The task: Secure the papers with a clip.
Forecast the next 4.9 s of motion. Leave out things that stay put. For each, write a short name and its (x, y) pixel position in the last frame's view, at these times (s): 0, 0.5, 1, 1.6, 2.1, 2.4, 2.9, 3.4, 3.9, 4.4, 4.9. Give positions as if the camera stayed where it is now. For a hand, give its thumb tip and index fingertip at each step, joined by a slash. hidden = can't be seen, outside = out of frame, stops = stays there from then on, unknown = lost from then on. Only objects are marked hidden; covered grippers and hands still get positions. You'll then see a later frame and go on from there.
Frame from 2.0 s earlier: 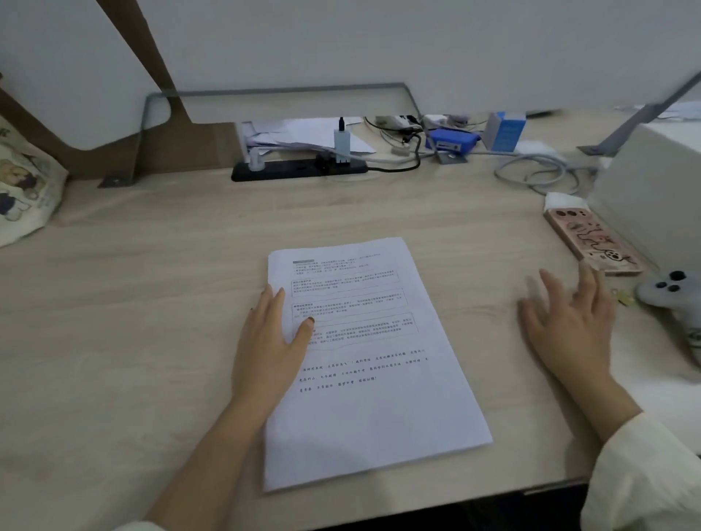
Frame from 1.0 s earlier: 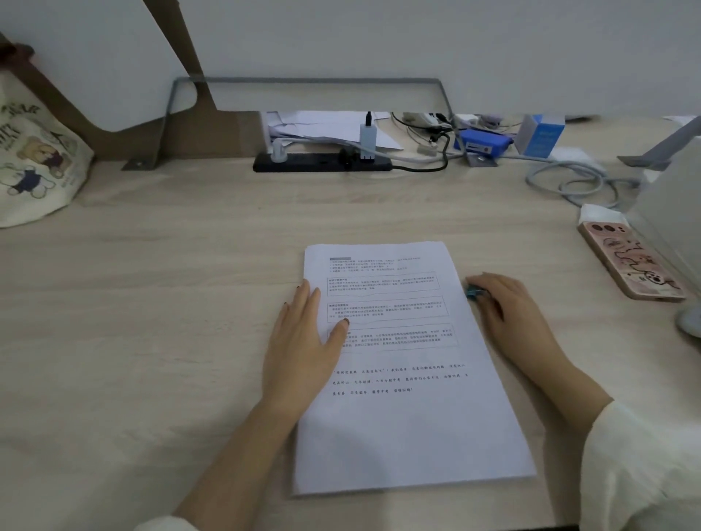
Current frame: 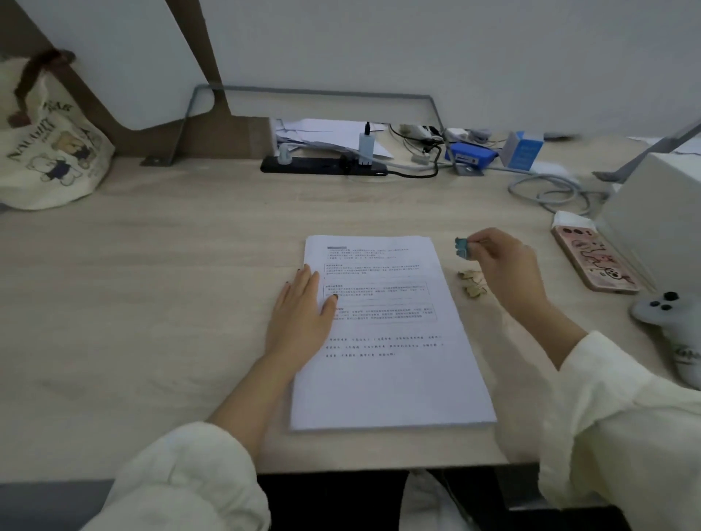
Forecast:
teal binder clip: (462, 247) (380, 226) (403, 239) (412, 258) (372, 253) (359, 242) (355, 251) (356, 261) (358, 265) (387, 244) (378, 250)
left hand: (332, 292)/(315, 265) (370, 243)/(375, 252) (301, 251)/(293, 230) (322, 265)/(331, 247) (359, 243)/(365, 239) (352, 233)/(358, 240) (336, 239)/(339, 215) (338, 249)/(341, 233) (344, 250)/(346, 236) (340, 245)/(345, 233) (327, 255)/(326, 232)
right hand: (474, 246)/(464, 248) (389, 223)/(385, 230) (410, 231)/(403, 242) (418, 251)/(414, 265) (379, 246)/(376, 254) (368, 225)/(360, 245) (358, 236)/(354, 256) (362, 245)/(357, 266) (362, 251)/(360, 265) (389, 232)/(389, 239) (380, 239)/(379, 238)

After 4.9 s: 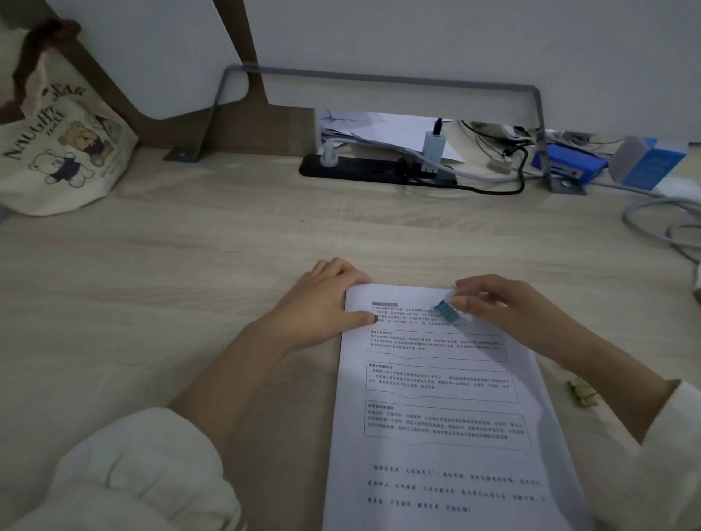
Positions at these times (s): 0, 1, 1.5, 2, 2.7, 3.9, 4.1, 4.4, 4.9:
stack of printed white papers: (446, 416) (449, 417) (449, 415) (453, 413) (455, 410) (452, 399) (451, 399) (449, 406) (451, 434)
teal binder clip: (447, 312) (457, 327) (456, 328) (457, 319) (373, 274) (362, 276) (360, 277) (363, 292) (363, 292)
yellow binder clip: (575, 363) (575, 363) (575, 363) (575, 363) (575, 363) (575, 363) (575, 363) (575, 363) (580, 350)
left hand: (377, 313)/(377, 276) (391, 304)/(376, 284) (350, 295)/(370, 304) (347, 294)/(359, 317) (351, 290)/(363, 295) (351, 292)/(361, 284) (350, 291)/(360, 285) (349, 292)/(351, 269) (435, 364)/(410, 297)
right hand: (452, 299)/(448, 293) (461, 313)/(453, 306) (462, 316)/(455, 318) (465, 307)/(456, 308) (370, 262)/(379, 264) (363, 265)/(372, 272) (360, 266)/(362, 280) (396, 248)/(386, 254) (557, 373)/(568, 362)

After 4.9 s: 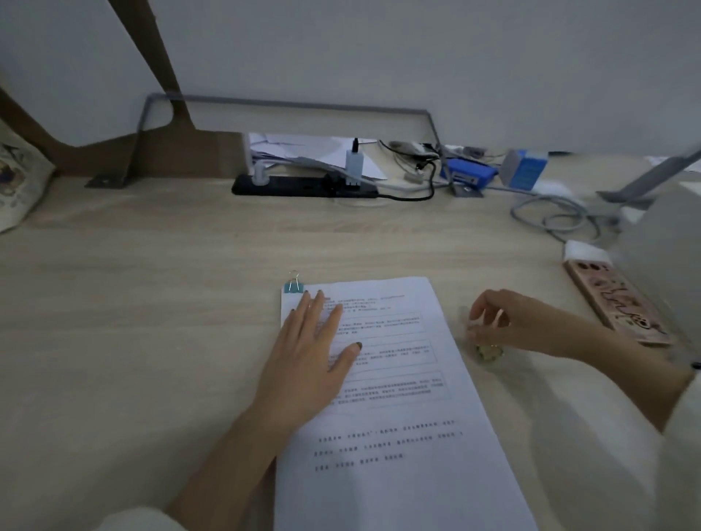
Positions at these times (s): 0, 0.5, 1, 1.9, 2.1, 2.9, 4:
yellow binder clip: (472, 312) (491, 306) (381, 295) (366, 278) (364, 273) (360, 273) hidden
left hand: (360, 339)/(336, 287) (364, 340)/(344, 298) (378, 291)/(381, 301) (353, 301)/(337, 300) (351, 285)/(347, 292) (345, 282)/(348, 287) (402, 300)/(378, 279)
right hand: (464, 336)/(471, 326) (481, 287)/(481, 292) (384, 271)/(370, 290) (370, 268)/(366, 285) (364, 268)/(367, 272) (354, 266)/(363, 281) (478, 339)/(501, 345)

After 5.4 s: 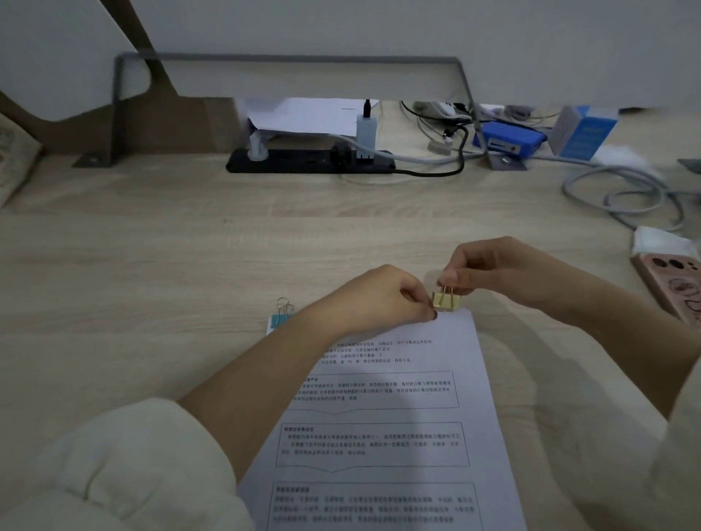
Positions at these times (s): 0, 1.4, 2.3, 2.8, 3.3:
stack of printed white papers: (375, 449) (381, 389) (49, 338) (16, 261) (18, 253)
yellow binder clip: (445, 300) (45, 172) stops
left hand: (440, 311)/(438, 315) (373, 212)/(372, 184) outside outside outside
right hand: (437, 277)/(440, 290) (465, 382)/(442, 343) (73, 390)/(149, 316) (31, 323)/(100, 252) (40, 301)/(96, 245)

